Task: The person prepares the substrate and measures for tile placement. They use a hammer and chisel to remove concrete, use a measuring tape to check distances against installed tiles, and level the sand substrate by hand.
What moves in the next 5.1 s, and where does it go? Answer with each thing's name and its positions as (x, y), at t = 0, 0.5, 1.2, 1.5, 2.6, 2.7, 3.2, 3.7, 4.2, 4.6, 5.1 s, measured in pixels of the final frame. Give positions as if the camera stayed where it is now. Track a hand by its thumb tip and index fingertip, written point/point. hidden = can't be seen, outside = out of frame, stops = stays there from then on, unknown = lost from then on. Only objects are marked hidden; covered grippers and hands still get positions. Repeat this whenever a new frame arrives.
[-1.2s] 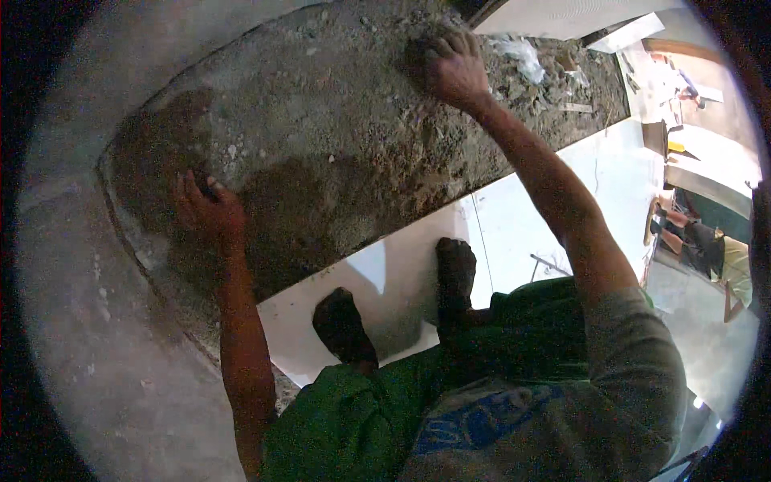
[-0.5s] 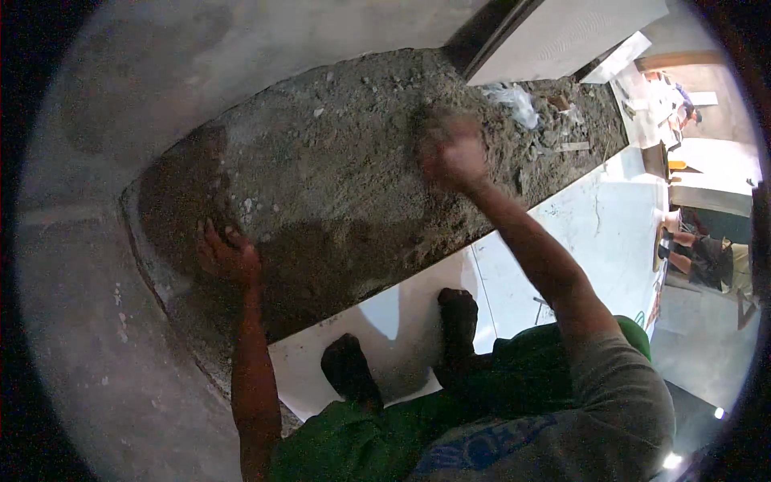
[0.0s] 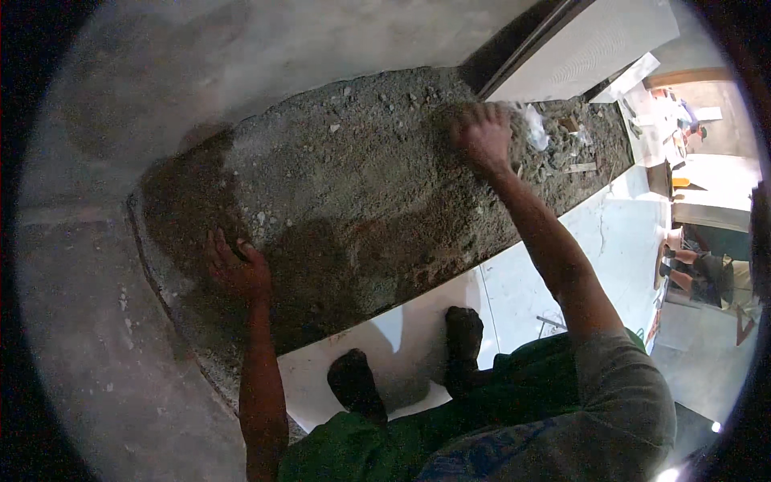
handful of small concrete rubble: (261, 222) (261, 222) (261, 222) (261, 222) (261, 220) (277, 213) (282, 224) (287, 236) (292, 246) (400, 227) hidden
left hand: (237, 240)/(218, 229) (242, 236)/(223, 226) (240, 238)/(219, 229) (246, 232)/(227, 220) (260, 231)/(238, 216) (289, 223)/(270, 207) (215, 191)/(203, 175) (263, 217)/(249, 200) (288, 241)/(280, 223) (382, 210)/(377, 201) (291, 298)/(284, 284)
right hand: (455, 129)/(460, 107) (442, 114)/(432, 91) (426, 137)/(430, 114) (361, 146)/(351, 124) (313, 199)/(308, 181) (344, 191)/(342, 177) (245, 176)/(238, 150) (330, 188)/(324, 159) (300, 235)/(302, 222) (409, 205)/(403, 193) (358, 218)/(357, 192)

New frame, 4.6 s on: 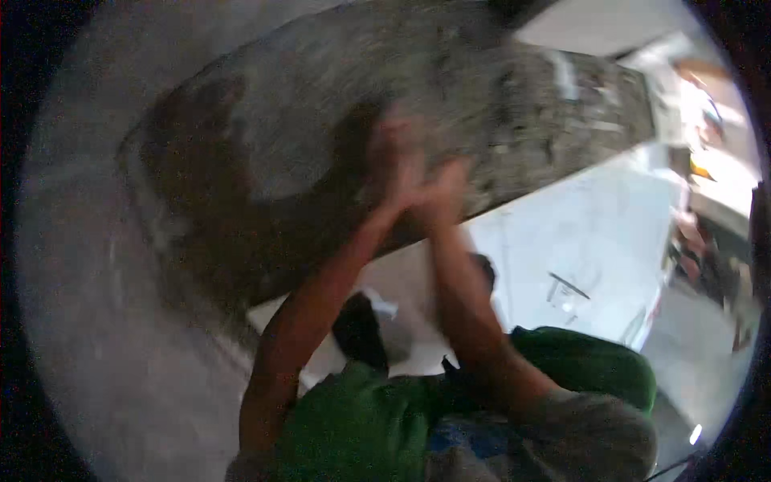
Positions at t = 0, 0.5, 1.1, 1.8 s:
left hand: (401, 142)/(395, 134) (296, 236)/(290, 221) (232, 298)/(219, 295) (219, 250)/(189, 247)
right hand: (429, 141)/(423, 129) (373, 151)/(373, 124) (258, 265)/(239, 242) (316, 261)/(290, 234)

